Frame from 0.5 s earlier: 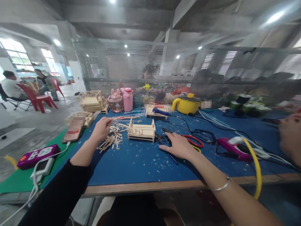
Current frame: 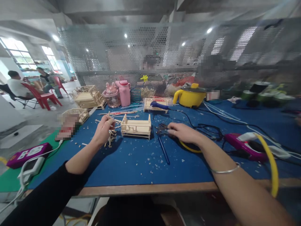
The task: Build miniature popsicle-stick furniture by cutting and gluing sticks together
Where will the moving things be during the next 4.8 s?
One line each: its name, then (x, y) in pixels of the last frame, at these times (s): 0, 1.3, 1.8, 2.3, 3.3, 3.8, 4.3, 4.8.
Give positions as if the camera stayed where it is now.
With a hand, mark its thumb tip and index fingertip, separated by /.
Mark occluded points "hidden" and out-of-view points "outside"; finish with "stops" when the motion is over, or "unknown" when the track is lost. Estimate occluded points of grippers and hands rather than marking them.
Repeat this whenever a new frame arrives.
blue-handled cutting pliers: (160, 133) (164, 122) (165, 123) (151, 112) (170, 135) (173, 108) (160, 116) (163, 111)
miniature wooden stick bench: (136, 127) (136, 127) (136, 127) (136, 127) (136, 127) (136, 127) (135, 127) (134, 121)
short wooden stick: hidden (137, 131) (138, 132) (125, 124) (143, 140) (115, 109) (114, 117) (108, 112)
left hand: (112, 119)/(113, 122) (148, 135)/(140, 140) (149, 136)/(141, 142) (135, 127)/(130, 134) (153, 153)/(143, 154) (122, 114)/(118, 116) (123, 123)/(117, 123) (119, 117)/(116, 117)
right hand: (167, 131)/(170, 133) (155, 125)/(151, 131) (150, 129)/(151, 127) (170, 121)/(170, 129) (171, 148)/(156, 132) (166, 121)/(168, 109) (157, 132)/(154, 117) (159, 128)/(156, 111)

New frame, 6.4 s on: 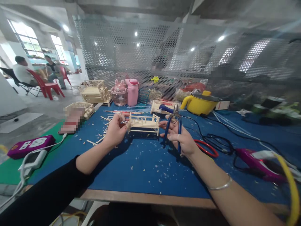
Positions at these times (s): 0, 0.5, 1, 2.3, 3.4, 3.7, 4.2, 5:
blue-handled cutting pliers: (174, 119) (171, 122) (173, 121) (171, 121) (169, 123) (182, 118) (184, 120) (181, 117)
miniature wooden stick bench: (143, 124) (143, 127) (143, 127) (143, 127) (143, 127) (143, 127) (146, 125) (153, 126)
short wooden stick: (120, 118) (123, 118) (148, 138) (146, 134) (157, 134) (170, 122) (172, 121) (168, 123)
left hand: (132, 124)/(123, 121) (127, 127)/(125, 123) (152, 145)/(149, 152) (147, 140)/(146, 142) (154, 142)/(151, 143) (137, 123)/(139, 122) (133, 120)/(134, 123) (143, 129)/(142, 132)
right hand: (168, 138)/(167, 118) (168, 140)/(165, 122) (168, 137)/(167, 121) (162, 133)/(164, 122) (156, 135)/(160, 125) (168, 126)/(171, 124) (171, 122)/(174, 125) (165, 124)/(169, 124)

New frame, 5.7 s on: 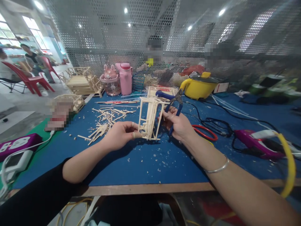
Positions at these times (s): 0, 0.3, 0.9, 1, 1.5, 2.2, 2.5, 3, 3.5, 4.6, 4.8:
blue-handled cutting pliers: (176, 103) (187, 98) (154, 119) (153, 120) (164, 109) (162, 108) (161, 108) (161, 108) (161, 117) (163, 146) (161, 148)
miniature wooden stick bench: (151, 118) (144, 110) (140, 112) stops
short wooden stick: (169, 105) (170, 104) (145, 122) (144, 123) (146, 121) (144, 118) (144, 117) (144, 118) (147, 127) (151, 129) (150, 132)
left hand: (142, 134)/(140, 133) (138, 129)/(136, 129) (137, 125)/(129, 113) (136, 122)/(130, 114) (138, 123)/(139, 122) (136, 124)/(129, 101) (137, 122)/(130, 102) (134, 120)/(127, 104) (142, 131)/(139, 137) (144, 126)/(148, 138) (150, 134)/(152, 150)
right hand: (160, 112)/(164, 110) (166, 110)/(169, 108) (149, 127)/(151, 123) (148, 128)/(151, 125) (152, 122)/(154, 116) (152, 116)/(154, 113) (152, 116)/(154, 113) (152, 115)/(153, 112) (152, 124)/(153, 122) (166, 157)/(155, 146) (169, 160)/(157, 148)

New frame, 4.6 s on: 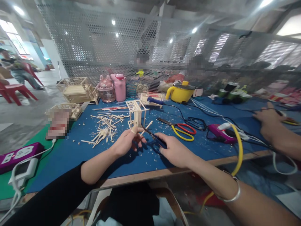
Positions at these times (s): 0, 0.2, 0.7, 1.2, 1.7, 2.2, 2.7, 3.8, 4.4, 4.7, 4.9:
blue-handled cutting pliers: (157, 138) (155, 141) (154, 144) (154, 147) (153, 142) (156, 143) (161, 143) stops
short wooden stick: (147, 128) (146, 130) (144, 132) (147, 135) (145, 135) (150, 126) (137, 121) (159, 104) (142, 125) stops
left hand: (142, 125)/(145, 136) (147, 131)/(149, 144) (149, 134)/(148, 149) (149, 137)/(139, 154) (148, 134)/(141, 151) (141, 127)/(137, 148) (119, 112)/(125, 122) (132, 110)/(137, 102) (136, 121)/(141, 110) (140, 124)/(140, 108) (140, 124)/(138, 110)
right hand: (159, 148)/(151, 141) (162, 151)/(152, 144) (162, 151)/(151, 145) (163, 154)/(153, 140) (166, 148)/(160, 139) (153, 131)/(150, 125) (140, 122)/(139, 124) (163, 107)/(163, 108) (146, 125)/(144, 126) (141, 122)/(141, 123) (141, 122)/(139, 123)

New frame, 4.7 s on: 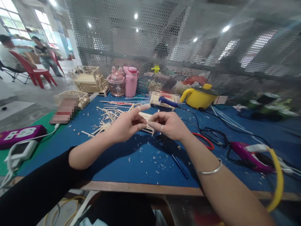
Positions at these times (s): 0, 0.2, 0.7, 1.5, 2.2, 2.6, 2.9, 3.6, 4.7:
blue-handled cutting pliers: (170, 153) (170, 153) (170, 153) (170, 153) (170, 153) (170, 153) (171, 139) (190, 135) (187, 136)
short wooden stick: (147, 124) (148, 125) (145, 119) (147, 119) (148, 121) (156, 134) (157, 140) hidden (156, 127)
left hand: (146, 125)/(149, 107) (146, 126)/(147, 108) (138, 125)/(149, 101) (142, 123)/(153, 104) (141, 117)/(152, 97) (157, 137)/(156, 145) (160, 143)/(157, 146) (179, 154)/(179, 154) (163, 131)/(158, 135)
right hand: (148, 124)/(148, 124) (148, 123)/(146, 124) (145, 122)/(143, 121) (150, 121)/(147, 115) (153, 119)/(151, 119) (159, 132)/(157, 132) (164, 141)/(165, 139) (198, 147)/(202, 159) (184, 156)/(176, 126)

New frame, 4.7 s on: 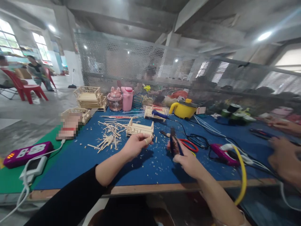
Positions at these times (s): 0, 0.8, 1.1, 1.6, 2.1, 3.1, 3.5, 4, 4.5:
blue-handled cutting pliers: (174, 142) (166, 150) (165, 149) (162, 149) (165, 150) (161, 155) (160, 156) (162, 152) (162, 152)
short wooden stick: (152, 136) (154, 143) (154, 144) (154, 145) (155, 147) hidden hidden (154, 146) (152, 145)
left hand: (158, 138)/(154, 142) (158, 148)/(155, 145) (163, 156)/(157, 145) (158, 147)/(154, 148) (159, 153)/(158, 150) (156, 147)/(149, 161) (156, 147)/(149, 160) (156, 147)/(152, 157) (156, 146)/(153, 155)
right hand: (174, 158)/(167, 135) (171, 161)/(161, 142) (171, 159)/(162, 143) (171, 162)/(162, 143) (172, 163)/(162, 145) (168, 163)/(156, 149) (167, 161)/(159, 147) (166, 160)/(161, 146) (167, 161)/(160, 149)

